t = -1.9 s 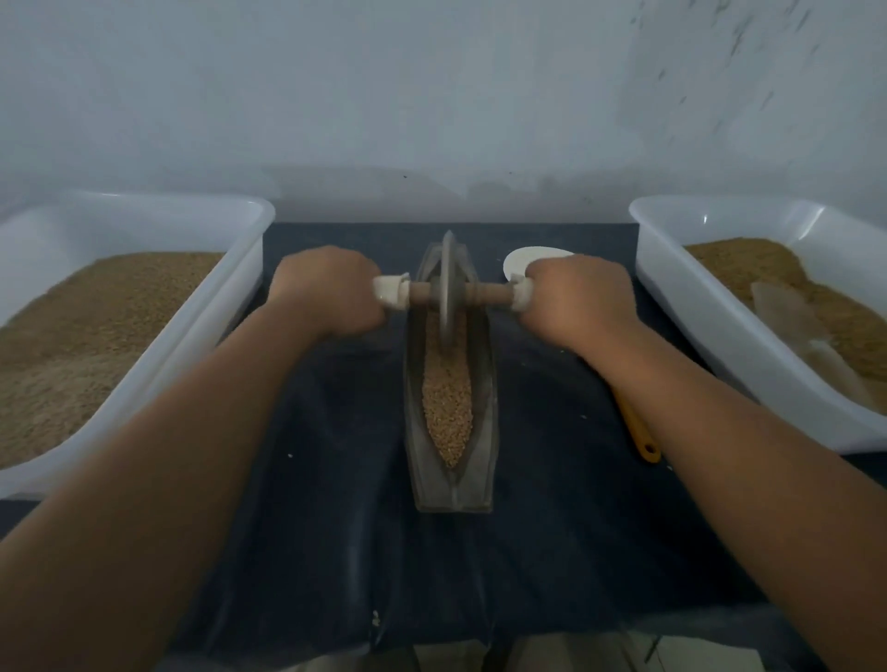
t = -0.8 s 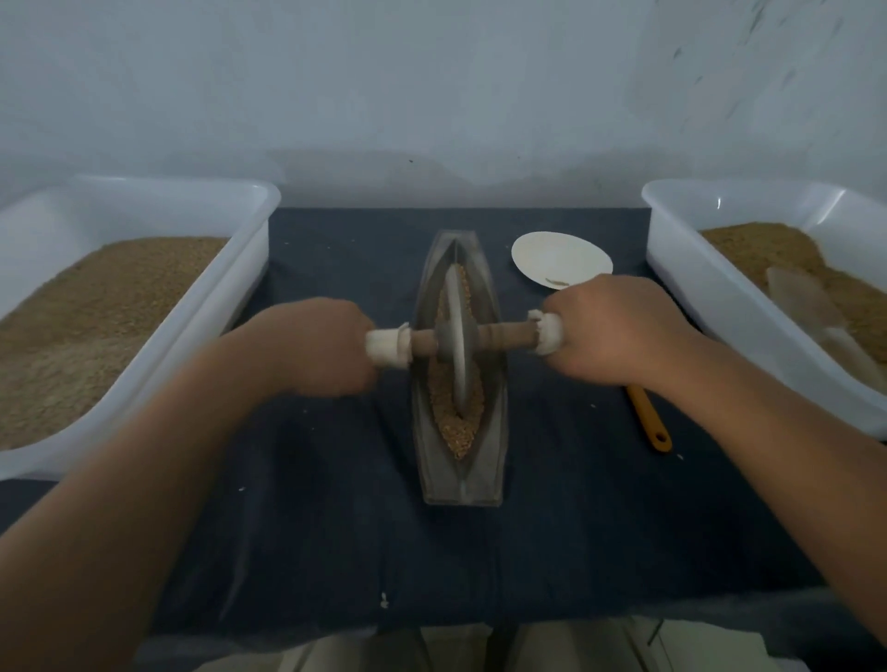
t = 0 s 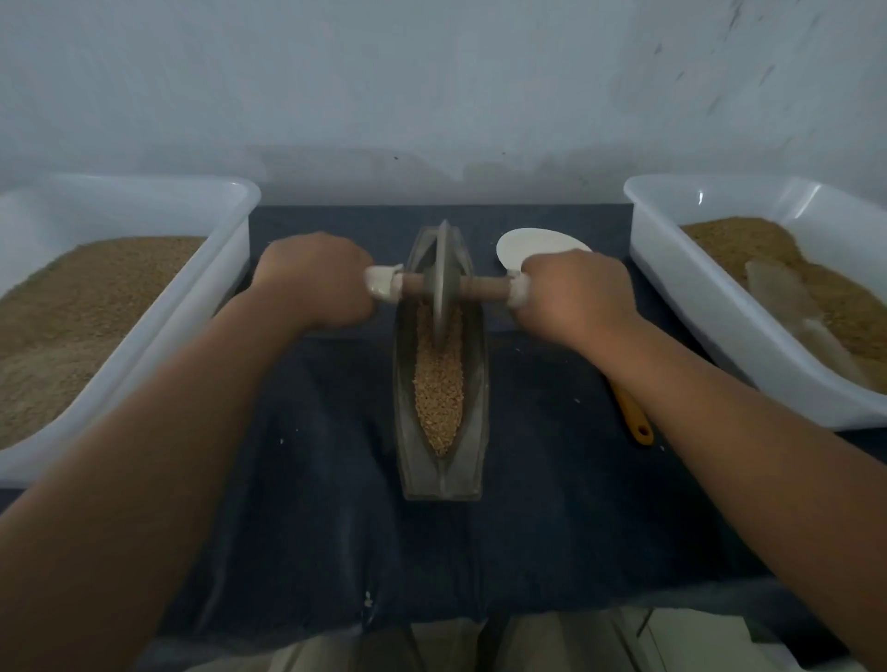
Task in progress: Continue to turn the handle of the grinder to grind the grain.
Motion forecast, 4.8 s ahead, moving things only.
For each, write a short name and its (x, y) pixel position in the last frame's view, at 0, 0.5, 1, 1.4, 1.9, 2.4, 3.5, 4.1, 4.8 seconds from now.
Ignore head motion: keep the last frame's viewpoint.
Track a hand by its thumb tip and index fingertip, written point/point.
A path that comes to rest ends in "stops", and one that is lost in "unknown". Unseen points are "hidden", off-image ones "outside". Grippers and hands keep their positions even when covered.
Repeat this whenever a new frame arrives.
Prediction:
metal grinding wheel with wooden handle: (442, 285) (446, 352) (436, 323) (444, 278) (440, 332) (442, 359) (436, 311) (450, 319) (449, 356)
left hand: (372, 300)/(349, 296) (348, 377)/(332, 370) (351, 349)/(338, 343) (375, 292)/(353, 287) (358, 344)/(331, 343) (345, 380)/(315, 375) (363, 352)/(345, 350) (363, 339)/(346, 334) (349, 382)/(328, 379)
right hand: (513, 271)/(545, 293) (532, 378)/(537, 376) (515, 317)/(550, 330) (515, 270)/(541, 293) (522, 314)/(557, 335) (532, 340)/(569, 359) (512, 276)/(550, 298) (528, 305)/(562, 324) (539, 341)/(576, 354)

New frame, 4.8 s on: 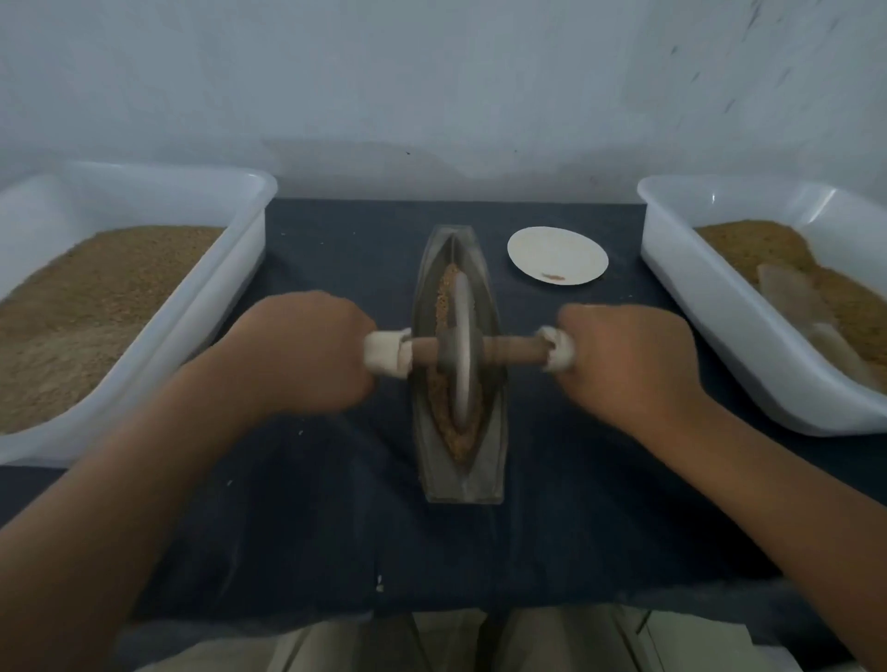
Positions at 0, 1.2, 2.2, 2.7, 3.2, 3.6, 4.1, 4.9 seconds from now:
metal grinding wheel with wooden handle: (462, 351) (469, 340) (466, 315) (460, 339) (455, 293) (454, 342) (442, 303) (447, 318)
left hand: (362, 374)/(342, 370) (376, 365)/(355, 360) (386, 325)/(366, 321) (376, 356)/(357, 349) (396, 306)/(365, 306) (372, 360)/(355, 355) (377, 335)/(360, 336) (371, 349)/(358, 343)
right hand: (551, 338)/(588, 351) (552, 333)/(585, 345) (540, 318)/(571, 323) (554, 354)/(579, 347) (533, 273)/(560, 293) (554, 343)/(581, 350) (531, 272)/(564, 295) (540, 297)/(574, 317)

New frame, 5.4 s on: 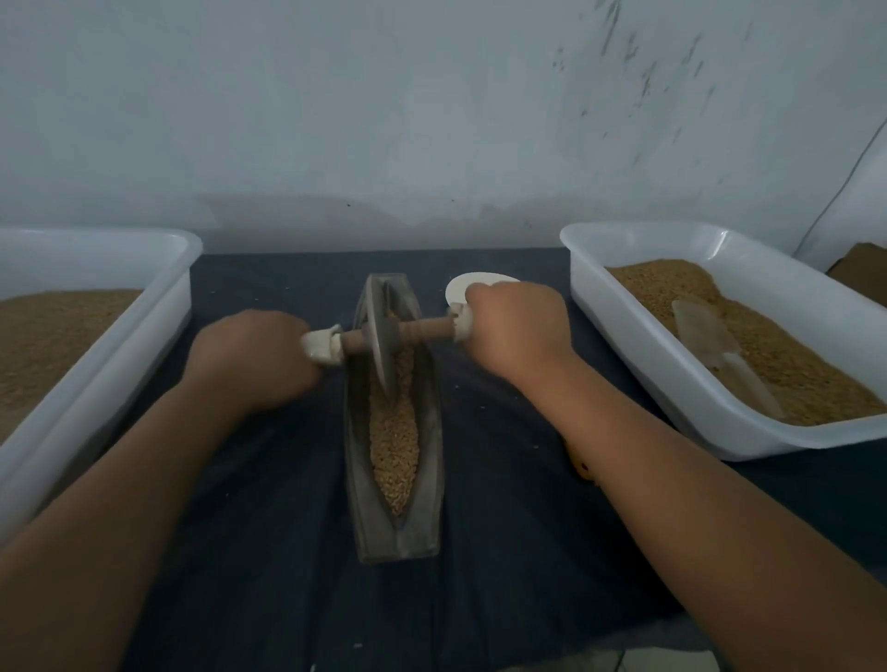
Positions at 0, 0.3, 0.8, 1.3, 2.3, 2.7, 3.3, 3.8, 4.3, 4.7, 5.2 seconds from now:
metal grinding wheel with wooden handle: (381, 337) (396, 397) (387, 386) (388, 337) (390, 387) (386, 341) (390, 373) (390, 390) (387, 355) (391, 377) (391, 406)
left hand: (321, 352)/(298, 364) (303, 421)/(283, 412) (301, 418)/(282, 414) (317, 358)/(295, 359) (304, 415)/(283, 409) (316, 366)/(299, 368) (314, 391)/(289, 395) (316, 392)/(287, 389) (320, 363)/(293, 367) (315, 386)/(293, 384) (304, 429)/(282, 421)
right hand: (458, 301)/(488, 326) (486, 389)/(517, 397) (482, 366)/(514, 381) (465, 310)/(494, 332) (485, 375)/(515, 383) (463, 315)/(494, 337) (482, 362)/(508, 368) (487, 388)/(518, 402) (475, 344)/(500, 355) (485, 380)/(509, 382) (495, 402)/(523, 406)

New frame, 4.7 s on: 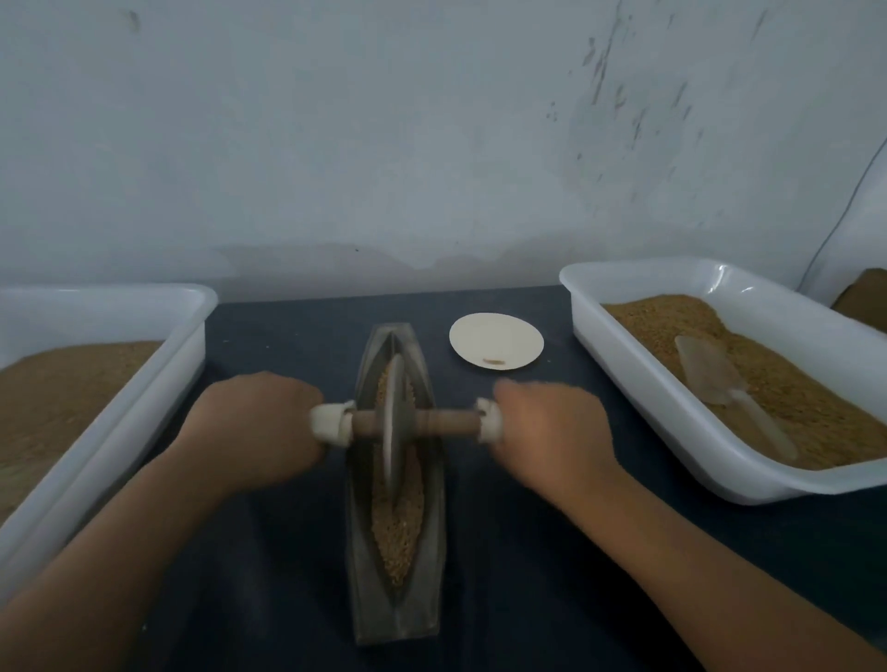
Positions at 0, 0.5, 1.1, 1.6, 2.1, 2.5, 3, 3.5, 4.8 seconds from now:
metal grinding wheel with wooden handle: (395, 423) (394, 453) (387, 462) (396, 407) (395, 383) (402, 447) (380, 420) (391, 386) (395, 395)
left hand: (321, 433)/(299, 432) (309, 479)/(288, 470) (300, 498)/(287, 494) (316, 429)/(298, 430) (326, 398)/(304, 402) (323, 450)/(294, 442) (310, 448)/(293, 452) (327, 402)/(303, 409) (322, 411)/(297, 415)
right hand: (489, 423)/(513, 426) (498, 447)/(527, 451) (490, 441)/(525, 449) (478, 389)/(508, 403) (468, 361)/(495, 382) (495, 455)/(528, 461) (481, 400)/(508, 410) (468, 362)/(495, 382) (471, 376)/(501, 390)

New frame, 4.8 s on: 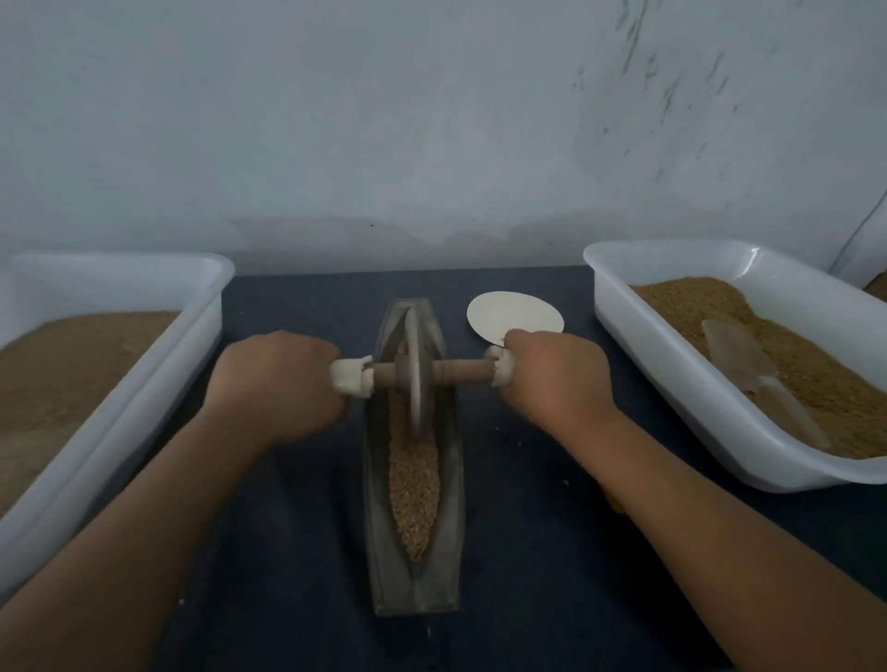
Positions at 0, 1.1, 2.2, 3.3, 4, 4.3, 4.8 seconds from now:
metal grinding wheel with wooden handle: (414, 371) (412, 412) (409, 362) (410, 416) (416, 410) (417, 359) (414, 409)
left hand: (342, 386)/(317, 388) (333, 423)/(309, 423) (346, 374)/(320, 378) (337, 428)/(306, 425) (338, 420)/(308, 417) (358, 372)/(323, 372) (331, 427)/(304, 426)
right hand: (492, 355)/(522, 370) (507, 398)/(538, 408) (487, 332)/(515, 353) (509, 405)/(539, 414) (505, 404)/(537, 413) (493, 342)/(518, 361) (501, 390)/(535, 406)

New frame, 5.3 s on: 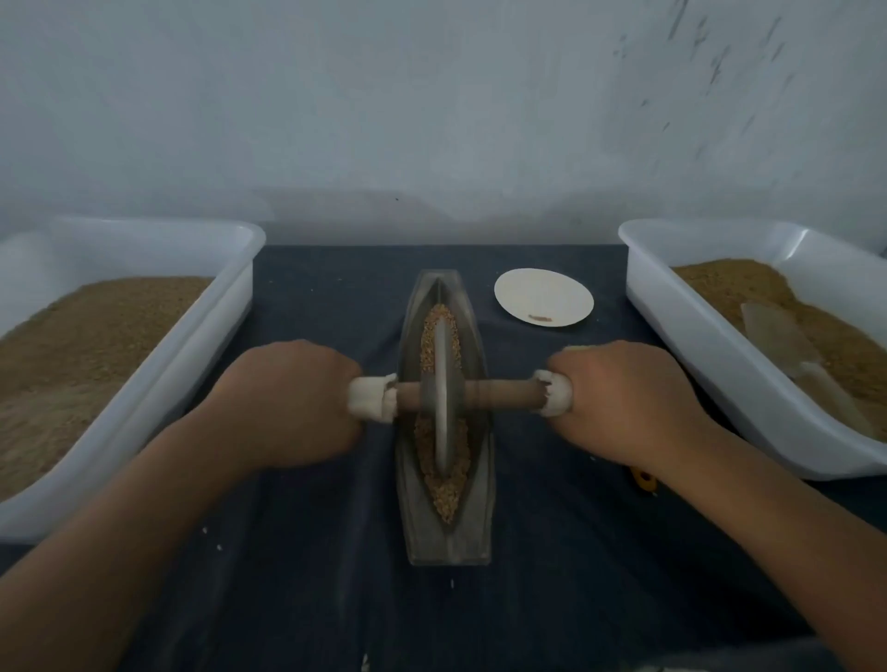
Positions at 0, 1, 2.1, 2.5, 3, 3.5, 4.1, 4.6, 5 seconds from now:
metal grinding wheel with wooden handle: (442, 395) (445, 323) (441, 381) (438, 360) (451, 328) (452, 328) (437, 324) (438, 320) (457, 385)
left hand: (354, 417)/(334, 410) (384, 334)/(355, 334) (367, 393)/(342, 391) (367, 374)/(346, 376) (380, 334)/(359, 334) (382, 337)/(360, 332) (378, 339)/(356, 341) (381, 333)/(359, 334) (371, 382)/(354, 379)
right hand: (546, 393)/(579, 406) (526, 313)/(547, 331) (534, 373)/(570, 390) (530, 345)/(563, 363) (528, 326)/(548, 346) (515, 323)/(540, 346) (519, 307)/(547, 327) (526, 316)/(549, 333) (524, 395)/(554, 402)

